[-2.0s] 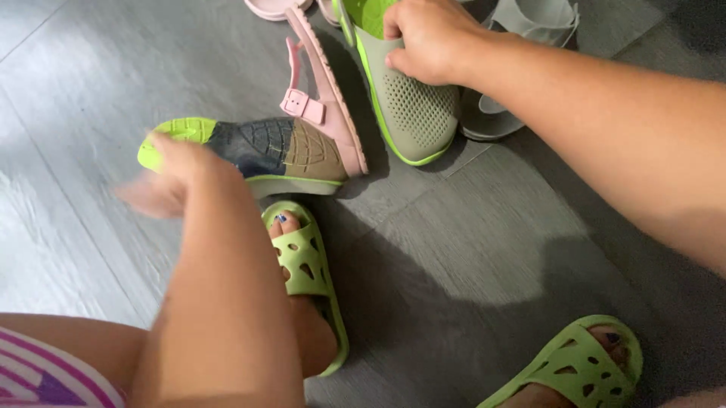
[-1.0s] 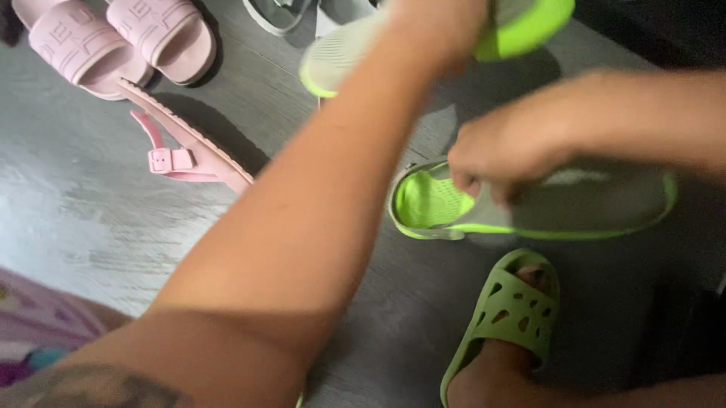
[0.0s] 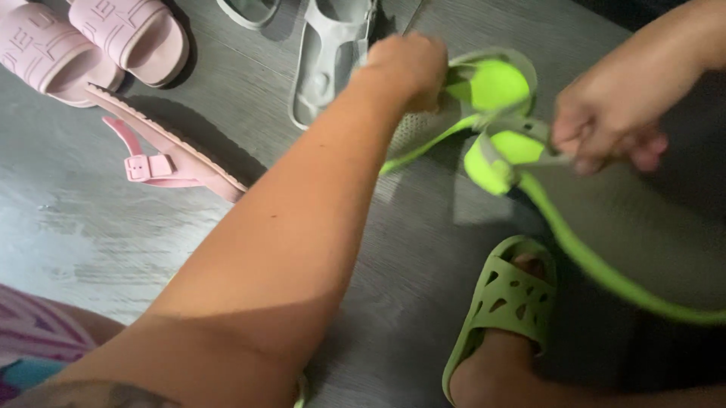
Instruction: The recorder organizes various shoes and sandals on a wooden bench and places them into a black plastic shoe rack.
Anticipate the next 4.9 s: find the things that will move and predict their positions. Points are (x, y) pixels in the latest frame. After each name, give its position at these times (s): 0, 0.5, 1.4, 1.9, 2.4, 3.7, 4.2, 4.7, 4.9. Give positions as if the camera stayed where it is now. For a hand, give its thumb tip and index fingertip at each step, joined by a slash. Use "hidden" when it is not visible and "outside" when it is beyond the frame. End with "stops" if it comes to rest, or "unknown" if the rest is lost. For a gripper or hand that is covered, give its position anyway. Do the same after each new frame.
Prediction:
gray and lime green clog: (442, 111) (411, 122) (420, 124) (464, 77) outside hidden hidden hidden hidden
gray and lime green clog: (596, 215) (487, 109) (493, 112) (589, 47) outside hidden hidden hidden hidden
left hand: (427, 100)/(429, 76) (434, 94)/(433, 85) (442, 110)/(430, 74) unknown
right hand: (581, 171)/(613, 150) (486, 121)/(480, 90) (441, 122)/(445, 92) outside/(479, 4) outside unknown

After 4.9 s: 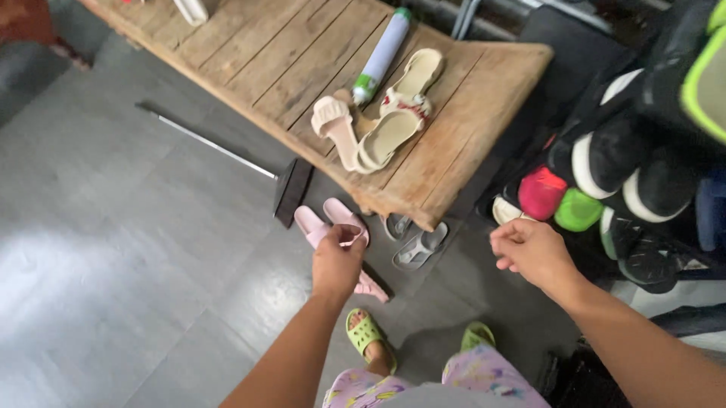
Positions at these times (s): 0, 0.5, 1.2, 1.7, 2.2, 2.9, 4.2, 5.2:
cream clog with red bow charm: (390, 136) (390, 136) (377, 120) (371, 121) (386, 70) (441, 131) outside outside
cream clog with cartoon charms: (413, 82) (413, 82) (416, 58) (405, 64) (411, 176) (414, 178) outside outside
left hand: (363, 240)/(357, 233) (368, 192)/(364, 187) (411, 115)/(397, 114) (401, 106)/(396, 116) (424, 81)/(409, 84) (461, 116)/(446, 144) (709, 193)/(683, 189) (666, 216)/(653, 210)
right hand: (497, 241)/(497, 246) (450, 191)/(450, 193) (409, 76)/(411, 66) (393, 74)/(403, 83) (436, 195)/(430, 176) (429, 194)/(433, 167) outside (678, 228)/(674, 232)

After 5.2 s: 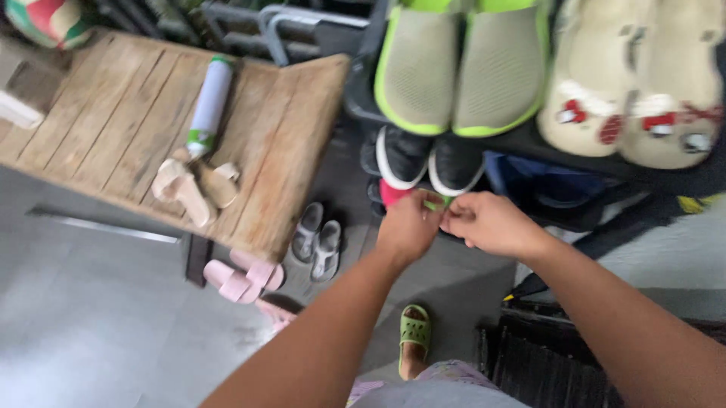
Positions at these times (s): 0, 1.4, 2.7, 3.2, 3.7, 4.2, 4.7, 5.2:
pair of gray thong sandals: (318, 241) (273, 229) (397, 230) (428, 237) (459, 243) (450, 300) (474, 235) (473, 211)
pink buckled thong sandal: (276, 314) (276, 314) (345, 217) (403, 241) (397, 246) (400, 251) (417, 232) (429, 226)
left hand: (439, 211)/(437, 204) (254, 301)/(232, 304) (327, 272)/(327, 265) (393, 276)/(393, 270) (382, 282)/(391, 278) (394, 280)/(401, 279) (408, 258)/(406, 257) (416, 255)/(420, 252)
right hand: (445, 223)/(450, 225) (279, 262)/(284, 251) (365, 224)/(382, 225) unknown

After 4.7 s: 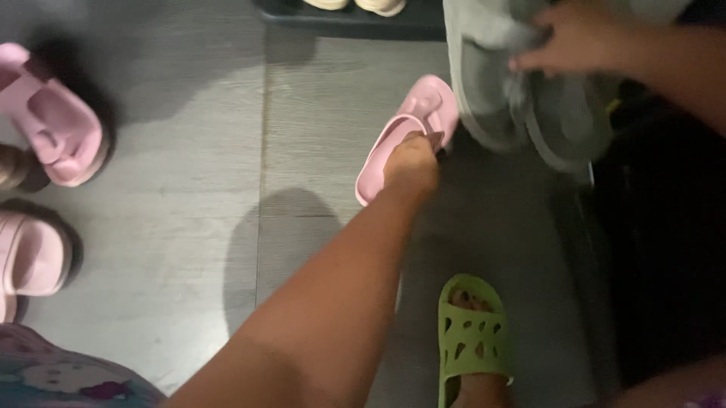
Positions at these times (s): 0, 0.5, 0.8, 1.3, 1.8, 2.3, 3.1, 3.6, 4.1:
pair of gray thong sandals: (528, 79) (513, 45) (505, 27) (465, 11) hidden hidden hidden hidden hidden
pink buckled thong sandal: (408, 138) (434, 115) (429, 120) (411, 127) (362, 136) (136, 126) (105, 167) (134, 177) (164, 177)
pink buckled thong sandal: (48, 116) (48, 116) (48, 116) (48, 116) (48, 116) (48, 116) (117, 81) (171, 106) (218, 123)
left hand: (432, 141)/(426, 144) (444, 132)/(449, 126) (437, 138)/(447, 129) (422, 138)/(434, 128) (375, 151)/(389, 137) (174, 128)/(167, 116) (151, 164)/(142, 159) (158, 164)/(154, 157) (194, 166)/(188, 157)

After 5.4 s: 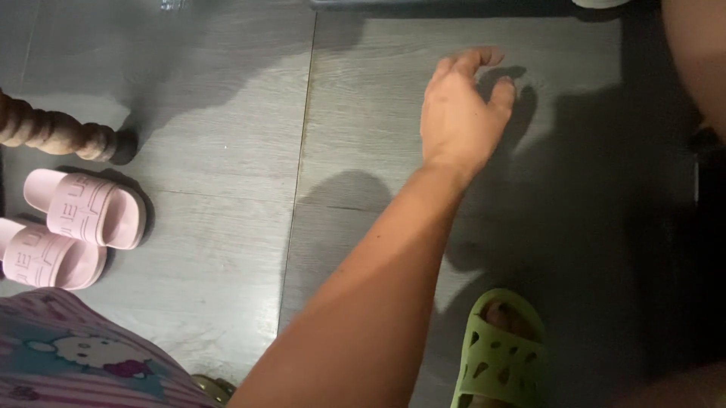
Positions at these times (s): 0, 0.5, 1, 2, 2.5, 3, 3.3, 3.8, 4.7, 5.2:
pair of pale pink slides: (68, 229) (68, 229) (68, 229) (95, 200) (103, 191) outside outside hidden outside outside
left hand: (505, 82)/(493, 56) (464, 92)/(454, 71) (310, 96)/(303, 87) (113, 197)/(117, 198) (78, 207)/(99, 206) outside/(33, 249) outside unknown

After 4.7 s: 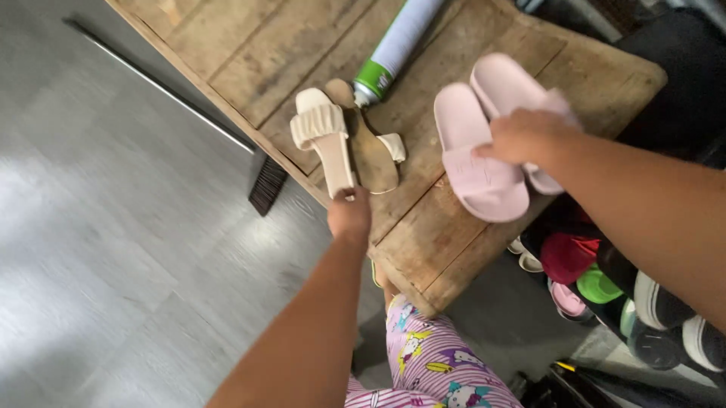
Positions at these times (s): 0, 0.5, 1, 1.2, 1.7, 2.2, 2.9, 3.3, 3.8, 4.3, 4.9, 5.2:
pair of pale pink slides: (508, 136) (510, 107) stops
cream ruched-strap sandal: (324, 141) (310, 129) (314, 145) (309, 137) (336, 176) (527, 280) outside outside outside outside outside outside
cream sandal with tan sole: (370, 145) (356, 132) (351, 139) (346, 131) (380, 183) (580, 356) outside outside outside outside outside outside
left hand: (363, 190)/(359, 195) (335, 172)/(308, 174) (347, 170)/(325, 179) (346, 159)/(321, 167) (354, 204)/(338, 185) (484, 268)/(502, 244) outside outside outside outside outside outside
right hand: (477, 159)/(504, 152) (373, 159)/(383, 152) (370, 152)/(390, 150) (364, 149)/(375, 151) (371, 171)/(374, 171) (607, 319)/(582, 278) outside outside outside outside outside outside

